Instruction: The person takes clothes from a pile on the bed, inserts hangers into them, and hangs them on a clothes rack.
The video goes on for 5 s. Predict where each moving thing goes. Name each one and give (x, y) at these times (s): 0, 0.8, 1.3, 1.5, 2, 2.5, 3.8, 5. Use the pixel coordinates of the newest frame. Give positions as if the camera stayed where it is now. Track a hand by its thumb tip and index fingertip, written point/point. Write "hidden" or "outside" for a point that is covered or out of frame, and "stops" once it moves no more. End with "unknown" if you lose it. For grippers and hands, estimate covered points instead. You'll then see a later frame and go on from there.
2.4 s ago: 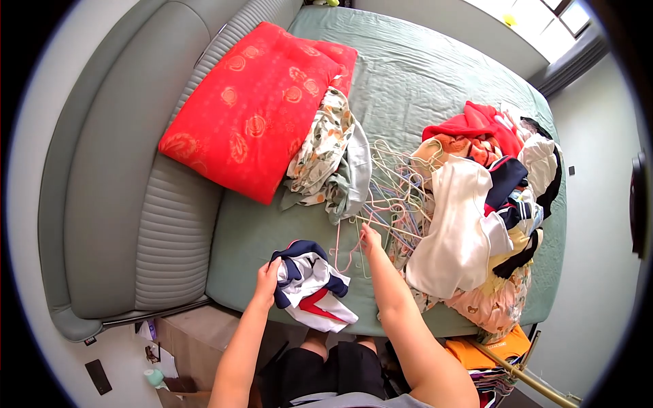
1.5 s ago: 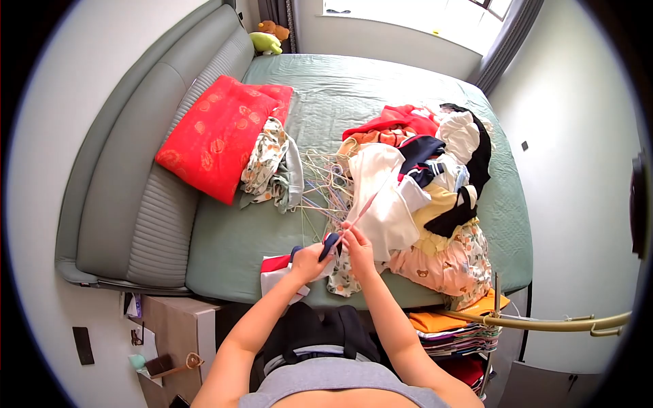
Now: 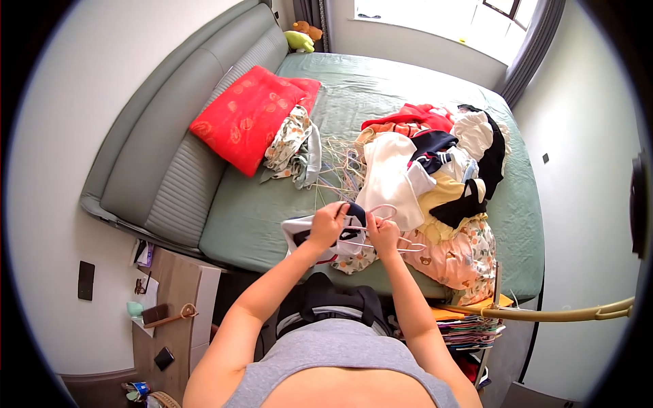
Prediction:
white, navy and red polo shirt: (320, 235) (334, 245) (312, 222) (289, 212) (287, 200) (296, 226) (354, 364) (450, 375)
pink hanger: (377, 233) (368, 226) (329, 199) (291, 189) (279, 177) (314, 199) (388, 383) (455, 382)
left hand: (348, 206)/(346, 204) (342, 220)/(337, 221) (294, 200)/(291, 199) (253, 194)/(250, 192) (250, 176)/(250, 176) (295, 201)/(295, 199) (390, 325)/(396, 312) (436, 338)/(436, 335)
right hand: (370, 212)/(371, 224) (370, 206)/(368, 214) (348, 223)/(352, 230) (343, 209)/(340, 209) (303, 247)/(312, 253) (332, 224)/(339, 216) (369, 398)/(369, 394) (446, 382)/(446, 382)

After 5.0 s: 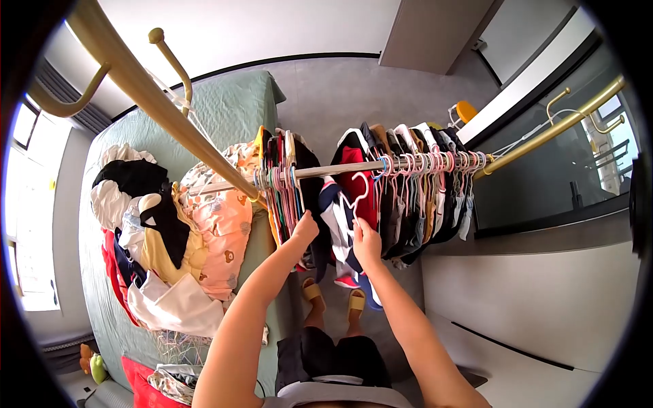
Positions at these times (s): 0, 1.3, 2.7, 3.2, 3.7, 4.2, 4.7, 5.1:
white, navy and red polo shirt: (341, 231) (323, 244) (328, 218) stops
pink hanger: (355, 207) (307, 191) hidden hidden hidden hidden hidden hidden
cream white top: (175, 305) (175, 305) (179, 316) (220, 331) (220, 337) (220, 354) (228, 383) (222, 389)
left hand: (307, 231)/(305, 230) (287, 276)/(289, 267) (189, 335)/(184, 335) (197, 348)/(193, 344) (206, 364)/(197, 364) (201, 397)/(201, 396) outside outside
right hand: (356, 224)/(356, 221) (310, 219)/(312, 198) (181, 314)/(184, 304) (219, 351)/(220, 353) (175, 353)/(175, 354) (178, 371)/(179, 372) outside (206, 394)/(207, 391)

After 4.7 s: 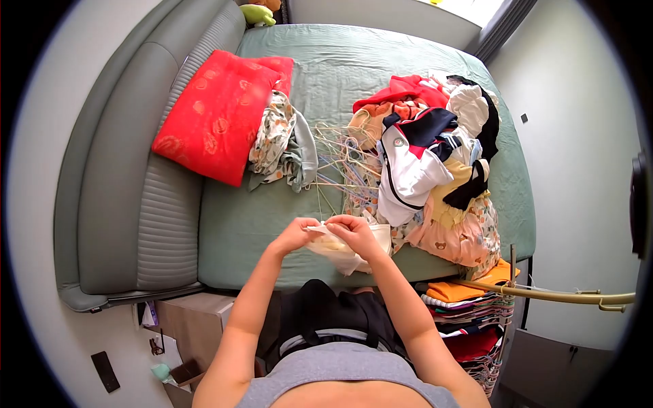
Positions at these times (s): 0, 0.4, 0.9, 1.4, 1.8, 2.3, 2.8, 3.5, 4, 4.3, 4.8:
cream white top: (347, 247) (312, 207) (325, 185) (326, 179) (321, 193) (337, 210) (319, 232) (349, 256) (439, 317) (459, 338) (473, 327)
pink hanger: hidden (350, 180) (361, 172) (367, 143) (356, 180) (342, 206) (326, 210) (342, 228) (442, 286) (475, 313) (493, 327)
left hand: (323, 233)/(324, 232) (286, 198)/(296, 200) (310, 198)/(311, 196) (315, 192)/(317, 192) (299, 190)/(301, 192) (337, 212)/(332, 208) (309, 211)/(307, 204) (309, 228)/(315, 221) (418, 282)/(429, 276) (458, 312)/(467, 305) (464, 286)/(459, 275)
right hand: (329, 227)/(325, 221) (336, 218)/(334, 217) (374, 169)/(376, 159) (376, 132)/(377, 139) (372, 177)/(366, 177) (343, 209)/(337, 208) (326, 237)/(325, 230) (384, 254)/(388, 253) (442, 294)/(444, 295) (469, 313)/(468, 313) (488, 329)/(487, 328)

